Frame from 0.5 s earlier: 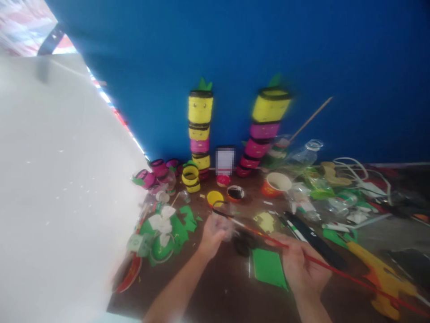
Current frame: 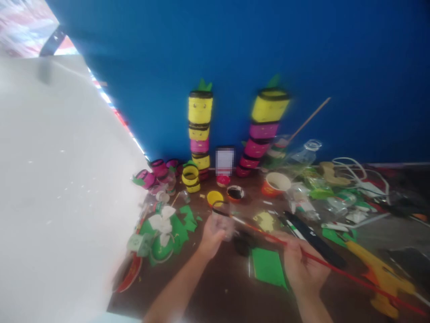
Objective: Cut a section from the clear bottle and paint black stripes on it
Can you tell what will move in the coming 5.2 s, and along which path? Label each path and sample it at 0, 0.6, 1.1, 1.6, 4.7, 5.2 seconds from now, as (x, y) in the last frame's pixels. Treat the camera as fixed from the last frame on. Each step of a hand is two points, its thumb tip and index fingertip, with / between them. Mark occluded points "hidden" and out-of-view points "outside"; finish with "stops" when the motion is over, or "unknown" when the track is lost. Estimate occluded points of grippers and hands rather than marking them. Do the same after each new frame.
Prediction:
long red paintbrush: (306, 254) (306, 251) (312, 243) (318, 234) hidden hidden
left hand: (226, 231)/(224, 220) (220, 232)/(228, 223) (215, 229)/(226, 225) (205, 218)/(223, 221) (222, 229)/(226, 214) (220, 230)/(225, 214)

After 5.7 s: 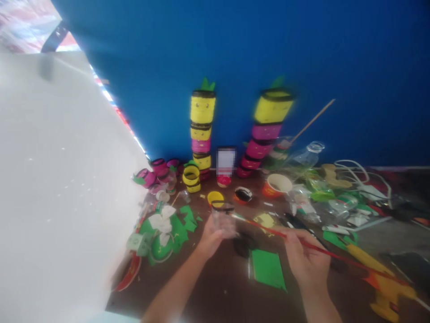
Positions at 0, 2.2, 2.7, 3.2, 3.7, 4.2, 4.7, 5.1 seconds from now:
long red paintbrush: hidden (319, 248) (312, 246) (324, 248) (301, 245) (308, 245) (303, 244) (309, 245)
left hand: (223, 232)/(224, 216) (209, 220)/(229, 221) (209, 220)/(231, 223) (207, 219)/(229, 225) (207, 219)/(229, 225) (206, 219)/(227, 224) stops

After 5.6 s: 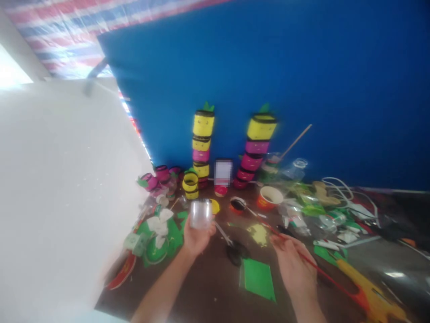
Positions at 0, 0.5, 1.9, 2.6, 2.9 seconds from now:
clear plastic bottle section with black rim: (201, 214) (219, 224) (219, 231) stops
long red paintbrush: (306, 259) (298, 258) (291, 260) (292, 261) (295, 260)
left hand: (192, 212)/(208, 210) (211, 226)/(225, 227) (211, 231)/(226, 233) (207, 227)/(225, 234) (208, 228)/(225, 232)
right hand: (286, 240)/(283, 237) (283, 244)/(280, 249) (273, 245)/(274, 252) (272, 246)/(272, 252) (283, 246)/(281, 254)

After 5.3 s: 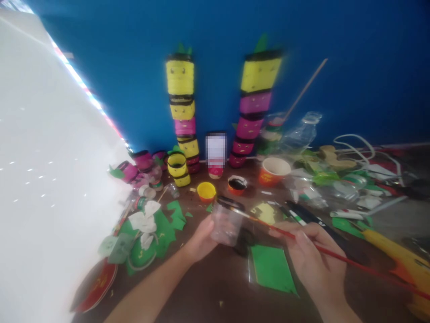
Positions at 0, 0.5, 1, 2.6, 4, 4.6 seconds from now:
long red paintbrush: (319, 249) (318, 247) (322, 248) hidden (328, 254) (328, 257)
left hand: (214, 221)/(227, 217) (210, 217)/(226, 218) (205, 214)/(227, 218) (208, 224)/(226, 218) (215, 226)/(225, 220) (216, 227)/(222, 217)

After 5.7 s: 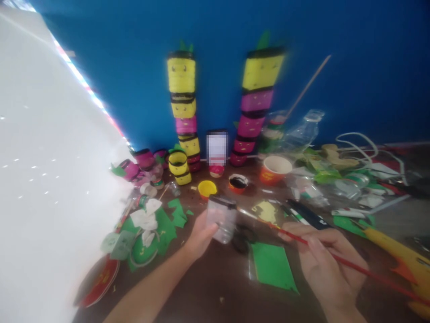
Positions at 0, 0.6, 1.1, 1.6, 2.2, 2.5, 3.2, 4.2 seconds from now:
long red paintbrush: (331, 255) (323, 258) (320, 257) (321, 263) (308, 260) (309, 256) (317, 251) (341, 245)
left hand: (217, 224)/(223, 216) (220, 226)/(221, 213) (218, 224)/(220, 212) (226, 229)/(214, 215) (227, 228)/(213, 214) (226, 228)/(212, 214) (220, 224)/(209, 214) (200, 218)/(219, 213)
right hand: (304, 237)/(303, 241) (301, 242)/(296, 242) (298, 241)/(294, 243) (304, 245)/(300, 250) (284, 241)/(281, 244) (285, 239)/(280, 241) (292, 235)/(288, 238) (323, 229)/(306, 225)

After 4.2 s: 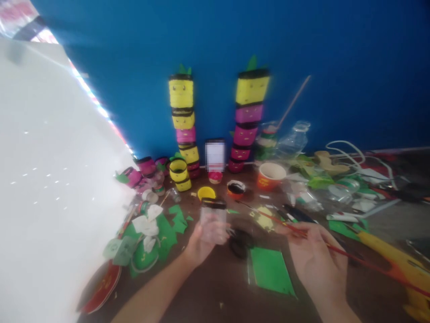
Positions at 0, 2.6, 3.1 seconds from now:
long red paintbrush: (326, 245) (312, 243) (309, 244)
left hand: (199, 222)/(217, 218) (195, 215)/(216, 221) (199, 214)/(219, 222)
right hand: (310, 231)/(296, 227) (282, 229)/(277, 226) (283, 230)/(274, 228)

